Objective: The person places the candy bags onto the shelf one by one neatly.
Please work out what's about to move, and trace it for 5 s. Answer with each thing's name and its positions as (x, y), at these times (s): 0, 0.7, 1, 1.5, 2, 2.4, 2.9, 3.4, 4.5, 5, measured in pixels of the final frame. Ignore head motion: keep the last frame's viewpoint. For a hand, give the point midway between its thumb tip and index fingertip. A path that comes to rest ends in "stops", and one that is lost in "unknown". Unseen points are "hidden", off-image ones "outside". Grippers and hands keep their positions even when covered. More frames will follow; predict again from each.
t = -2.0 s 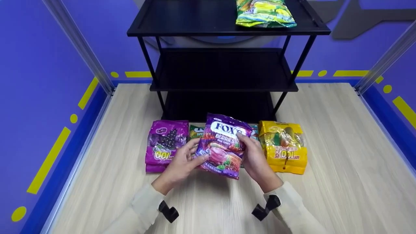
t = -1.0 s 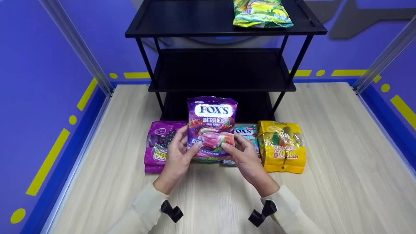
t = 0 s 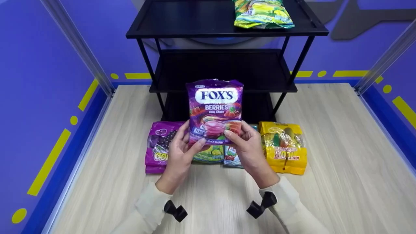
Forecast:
purple Fox's Berries candy bag: (216, 114) (210, 101) (208, 90) (199, 72) (199, 56) (200, 43) (200, 32) (199, 26) (196, 22) (195, 19)
left hand: (199, 131) (197, 120) (194, 111) (188, 96) (189, 81) (187, 68) (187, 55) (184, 45) (180, 36) (180, 33)
right hand: (229, 128) (228, 115) (232, 108) (237, 100) (237, 88) (236, 76) (237, 66) (235, 58) (225, 44) (222, 39)

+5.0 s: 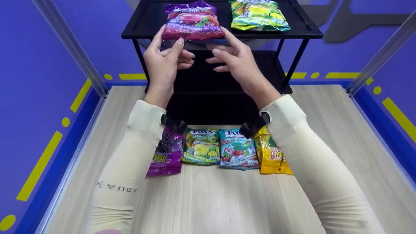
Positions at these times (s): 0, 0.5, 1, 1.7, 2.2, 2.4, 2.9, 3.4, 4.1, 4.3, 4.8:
yellow Lot 100 gummy bag: (272, 153) (272, 153) (272, 153) (272, 153) (272, 153) (272, 153) (272, 153) (272, 153) (272, 153) (272, 153) (287, 140)
left hand: (177, 35) (177, 34) (176, 33) (165, 60) (179, 90) (186, 98) (200, 111) (217, 123) (242, 135) (249, 137) (259, 141)
right hand: (219, 41) (218, 40) (221, 38) (255, 74) (285, 111) (296, 121) (304, 131) (305, 138) (302, 141) (301, 140) (298, 141)

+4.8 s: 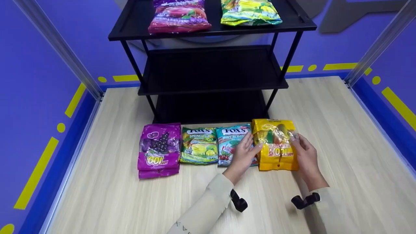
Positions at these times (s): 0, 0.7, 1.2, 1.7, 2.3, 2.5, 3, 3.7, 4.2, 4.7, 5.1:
yellow Lot 100 gummy bag: (275, 144) (276, 145) (278, 145) (284, 143) (287, 142) (282, 141) (271, 140) (263, 133) (259, 126) (258, 117) (256, 109)
right hand: (297, 136) (294, 137) (297, 138) (302, 139) (305, 138) (303, 136) (293, 134) (281, 139) (272, 134) (271, 124) (270, 117)

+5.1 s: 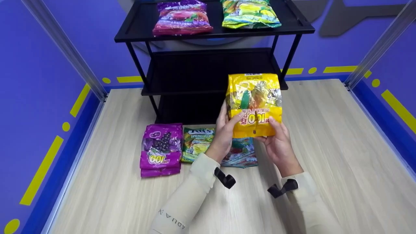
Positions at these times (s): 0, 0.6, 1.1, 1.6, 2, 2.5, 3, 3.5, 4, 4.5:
yellow Lot 100 gummy bag: (254, 105) (254, 101) (254, 95) (253, 91) (252, 87) (253, 82) (251, 79) (250, 79) (250, 77) (249, 73)
left hand: (237, 107) (235, 105) (235, 109) (235, 105) (234, 100) (235, 95) (233, 94) (236, 105) (237, 101) (236, 97)
right hand: (270, 117) (270, 110) (269, 103) (270, 97) (272, 100) (278, 106) (273, 104) (272, 104) (270, 100) (269, 96)

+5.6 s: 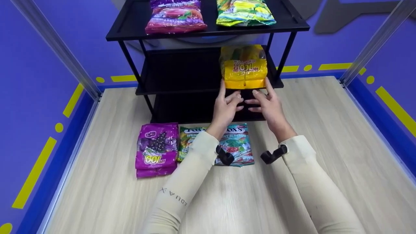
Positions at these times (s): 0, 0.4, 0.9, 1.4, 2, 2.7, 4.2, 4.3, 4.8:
left hand: (233, 89) (233, 90) (232, 93) (229, 102) (205, 115) (158, 130) (145, 143) (145, 143) (141, 142)
right hand: (263, 86) (264, 87) (265, 91) (266, 101) (256, 114) (244, 120) (206, 138) (201, 140) (196, 147)

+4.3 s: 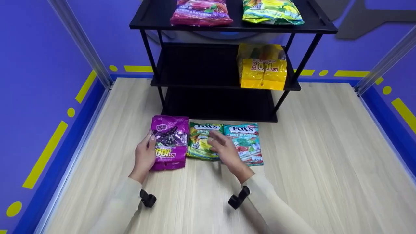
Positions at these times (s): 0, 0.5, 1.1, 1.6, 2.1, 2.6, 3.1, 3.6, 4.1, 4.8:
magenta Lot 100 blackcurrant gummy bag: (170, 142) (167, 141) (176, 137) (196, 132) (205, 129) (209, 124) (210, 120) (210, 112) (209, 105) (209, 95)
left hand: (155, 135) (152, 134) (158, 131) (176, 127) (186, 122) (186, 127) (193, 131) (194, 123) (194, 115) (195, 106)
right hand: (212, 137) (206, 143) (206, 140) (211, 134) (210, 133) (220, 126) (222, 120) (225, 114) (225, 118) (229, 118)

